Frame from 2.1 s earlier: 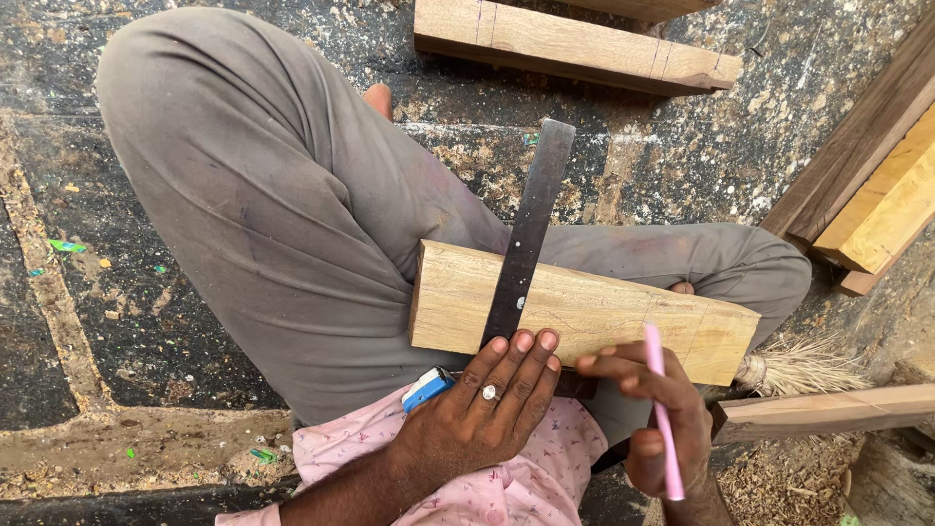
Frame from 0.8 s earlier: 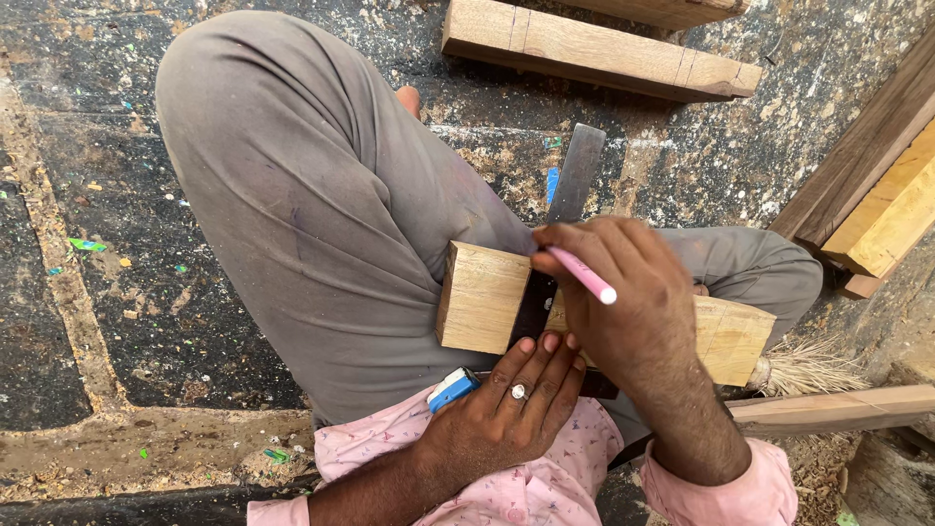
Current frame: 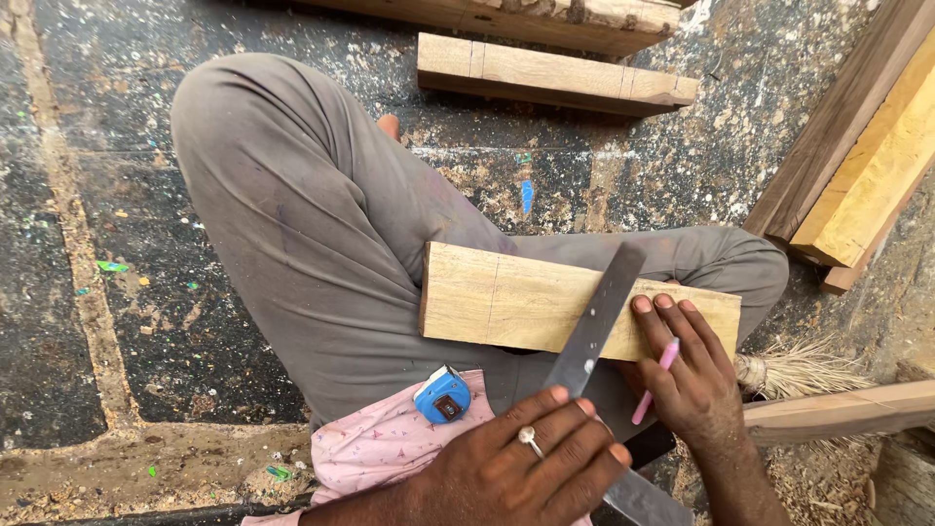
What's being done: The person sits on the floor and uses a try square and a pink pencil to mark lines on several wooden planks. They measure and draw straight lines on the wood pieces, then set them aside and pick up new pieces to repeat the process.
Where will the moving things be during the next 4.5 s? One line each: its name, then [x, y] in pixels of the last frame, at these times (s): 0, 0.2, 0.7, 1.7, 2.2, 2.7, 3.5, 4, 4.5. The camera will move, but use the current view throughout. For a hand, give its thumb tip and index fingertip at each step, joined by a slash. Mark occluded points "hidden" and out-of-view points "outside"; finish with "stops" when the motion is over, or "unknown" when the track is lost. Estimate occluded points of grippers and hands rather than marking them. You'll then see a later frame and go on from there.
light yellow wooden plank: [580, 304] [607, 303] [569, 318] [611, 311] stops
dark metal try square: [580, 358] [615, 416] [696, 320] [626, 301] [613, 304] [679, 279] stops
pink pencil: [656, 380] [722, 392] [723, 330] [658, 423] [677, 438] [690, 404] [691, 315] [692, 309] [627, 401]
left hand: [597, 485]/[612, 448] [695, 525]/outside [689, 234]/[700, 245] [576, 230]/[618, 211] [642, 260]/[671, 222] [649, 274]/[665, 227] [649, 279]/[647, 234] [650, 280]/[643, 237] [650, 274]/[649, 230]
right hand: [629, 358]/[657, 359] [664, 359]/[714, 368] [668, 320]/[715, 321] [598, 385]/[618, 406] [599, 405]/[617, 407] [655, 392]/[674, 377] [670, 325]/[700, 293] [670, 321]/[703, 285] [633, 425]/[643, 406]

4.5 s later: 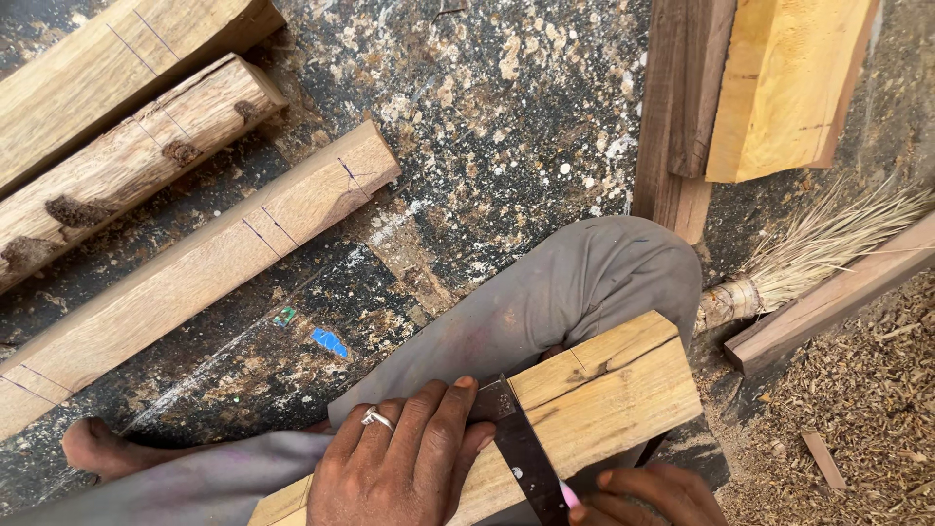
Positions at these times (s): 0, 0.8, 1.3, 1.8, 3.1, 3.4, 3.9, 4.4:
light yellow wooden plank: [486, 441] [481, 443] [486, 448] [496, 444] [496, 444] [496, 444] [496, 444] [473, 455]
dark metal try square: [517, 441] [563, 407] [565, 413] [455, 471] outside outside [387, 490] [341, 503]
pink pencil: [570, 498] [628, 453] [638, 487] [673, 520] outside outside [512, 520] [462, 470]
left hand: [485, 435]/[454, 382] [533, 402]/[505, 349] [534, 403]/[504, 350] [395, 457]/[352, 424] outside outside/[329, 440] [349, 481]/[380, 427] [336, 472]/[366, 425]
right hand: [586, 523]/[585, 507] [602, 438]/[601, 409] [624, 466]/[620, 457] [628, 458]/[639, 445] outside outside outside [415, 433]/[419, 431]

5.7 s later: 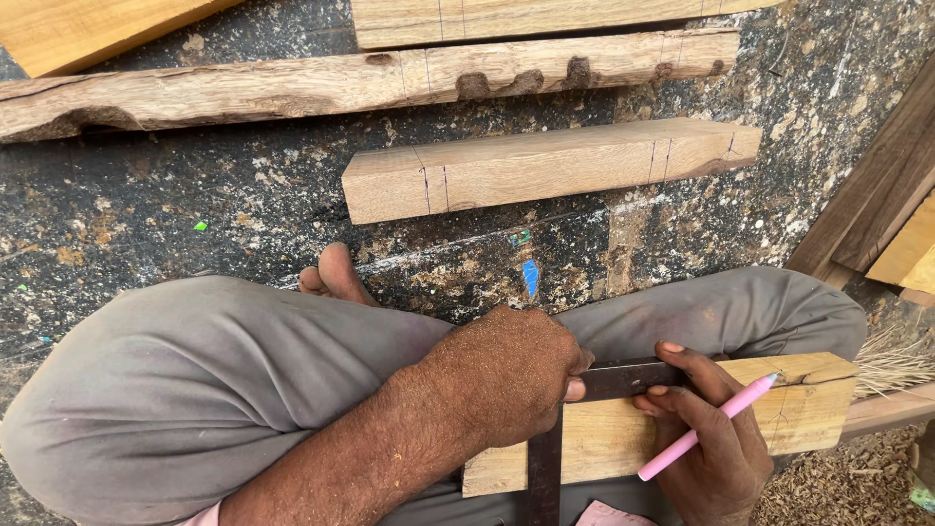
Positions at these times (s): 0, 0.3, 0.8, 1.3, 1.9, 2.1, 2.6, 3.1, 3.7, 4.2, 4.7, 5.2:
light yellow wooden plank: [657, 424] [655, 420] [663, 427] [662, 433] [664, 431] [665, 430] [666, 433] [664, 435] [669, 439] [661, 438] [648, 417] [651, 413]
dark metal try square: [545, 446] [545, 445] [548, 452] [548, 452] [550, 455] [550, 455] [552, 433] [560, 423] [554, 451] [489, 490] [124, 2] outside
pink pencil: [707, 427] [710, 421] [722, 427] [682, 491] [667, 445] [663, 445] [556, 512] [549, 519] outside [766, 443] [659, 459] [656, 454]
left hand: [582, 399]/[572, 388] [580, 394]/[577, 375] [583, 401]/[573, 383] [581, 404]/[565, 390] [589, 400]/[565, 392] [591, 400]/[566, 391] [592, 399]/[570, 386] [590, 402]/[574, 382] [595, 397]/[579, 379] [379, 319]/[455, 215] outside outside
right hand: [638, 392]/[665, 389] [658, 387]/[670, 382] [668, 389]/[679, 385] [660, 471]/[661, 437] [630, 400]/[654, 394] [628, 395]/[645, 391] [546, 505]/[555, 479] [513, 501]/[538, 439] outside/[586, 514] [694, 452]/[728, 404] [604, 435]/[654, 448] [604, 431]/[652, 445]

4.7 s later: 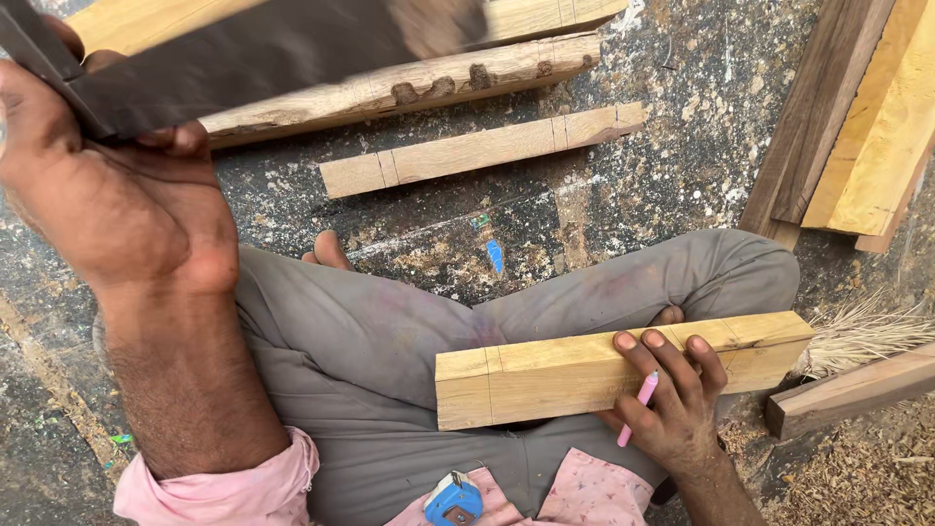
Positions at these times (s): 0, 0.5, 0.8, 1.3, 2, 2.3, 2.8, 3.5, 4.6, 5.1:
light yellow wooden plank: [621, 370] [623, 367] [629, 371] [611, 372] [622, 389] [616, 299] [510, 238] [583, 273] [563, 424] [563, 424]
dark metal try square: [219, 70] outside [83, 368] [173, 492] [205, 444] [212, 442] hidden hidden [251, 494] [251, 494]
pink pencil: [637, 409] [636, 407] [638, 413] [626, 388] [651, 419] [651, 333] [503, 234] [576, 306] [791, 472] outside
blue tape measure: [454, 501] [454, 501] [454, 501] [454, 501] [454, 501] [454, 501] hidden hidden [466, 483] outside
left hand: [3, 97]/[82, 86] outside outside [115, 450]/[149, 475] [178, 439]/[172, 445] [181, 440]/[169, 443] [435, 293]/[400, 182] [483, 337]/[456, 256] [483, 510]/[450, 473] outside/[492, 495]
right hand: [589, 396]/[628, 395] [589, 392]/[630, 397] [588, 393]/[630, 403] [587, 420]/[616, 381] [607, 427]/[646, 416] [605, 340]/[639, 334] [500, 251]/[497, 245] [566, 297]/[569, 313] [794, 465]/[767, 424] outside

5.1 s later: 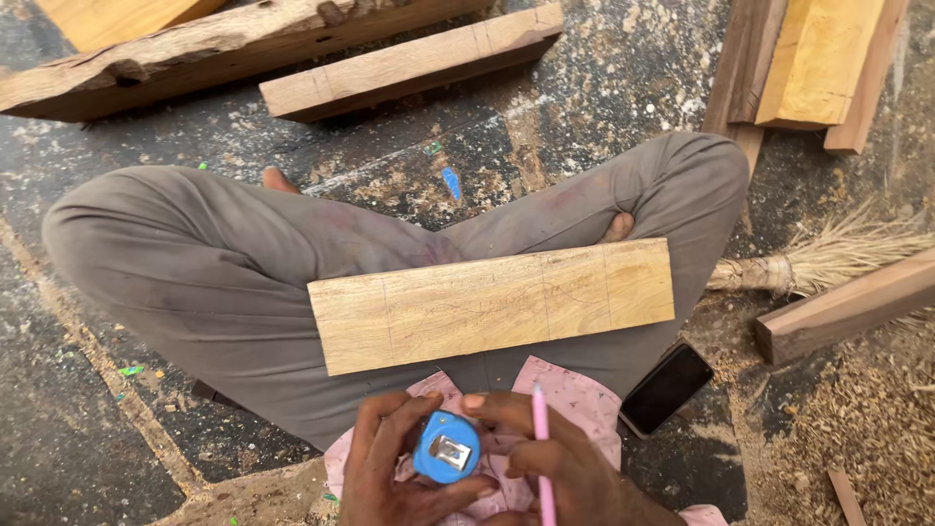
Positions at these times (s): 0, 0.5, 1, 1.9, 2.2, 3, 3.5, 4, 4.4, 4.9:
pink pencil: [544, 456] [472, 446] [542, 451] [560, 434] [598, 405] [667, 278] [668, 274] [671, 285] stops
blue tape measure: [447, 447] [446, 448] [513, 461] [448, 459] [488, 409] [256, 359] [264, 368] [266, 358] stops
left hand: [482, 480]/[429, 394] [424, 451]/[418, 438] [320, 433]/[307, 427] [404, 405]/[439, 374] [478, 427]/[474, 405] [303, 358]/[279, 350] [308, 354]/[298, 339] [299, 348]/[295, 335] stops
right hand: [496, 498]/[524, 449] [419, 479]/[450, 448] [503, 477]/[528, 468] [489, 473]/[526, 432] [540, 399]/[580, 395] [600, 286]/[651, 289] [606, 284]/[653, 286] [616, 286]/[650, 295] stops

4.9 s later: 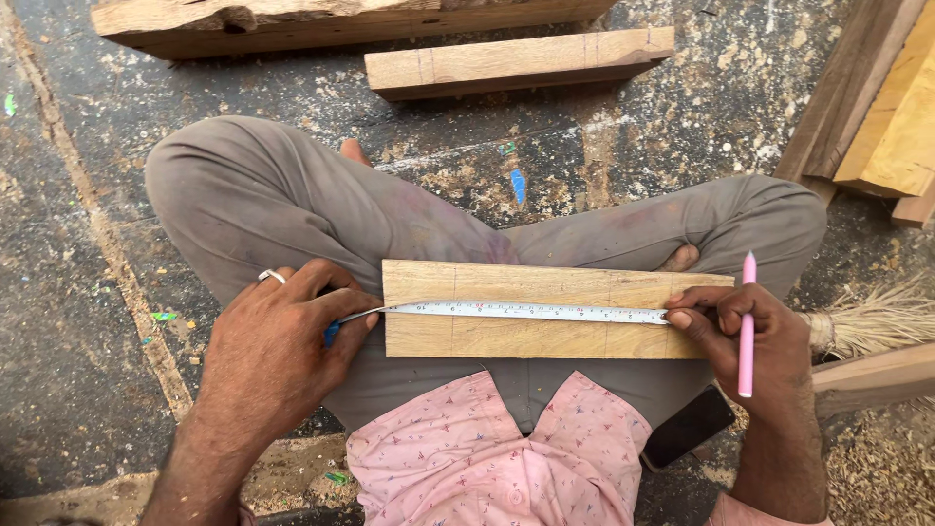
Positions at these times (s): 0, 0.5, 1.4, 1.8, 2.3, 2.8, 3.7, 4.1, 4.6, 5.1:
pink pencil: [747, 324] [620, 366] [605, 353] [607, 353] [597, 339] [591, 339] [619, 335] stops
blue tape measure: [333, 333] [364, 266] [399, 264] [400, 268] stops
left hand: [371, 327]/[366, 309] [402, 246]/[395, 245] [433, 241]/[419, 234] [433, 242]/[421, 236] [434, 244]/[421, 236] [434, 242]/[423, 236] stops
right hand: [680, 316]/[724, 329] [627, 355]/[593, 314] [553, 341]/[544, 331] [558, 337]/[550, 326] [549, 333]/[540, 321] [552, 337]/[544, 324] [564, 322]/[561, 312] [570, 323]/[567, 310] stops

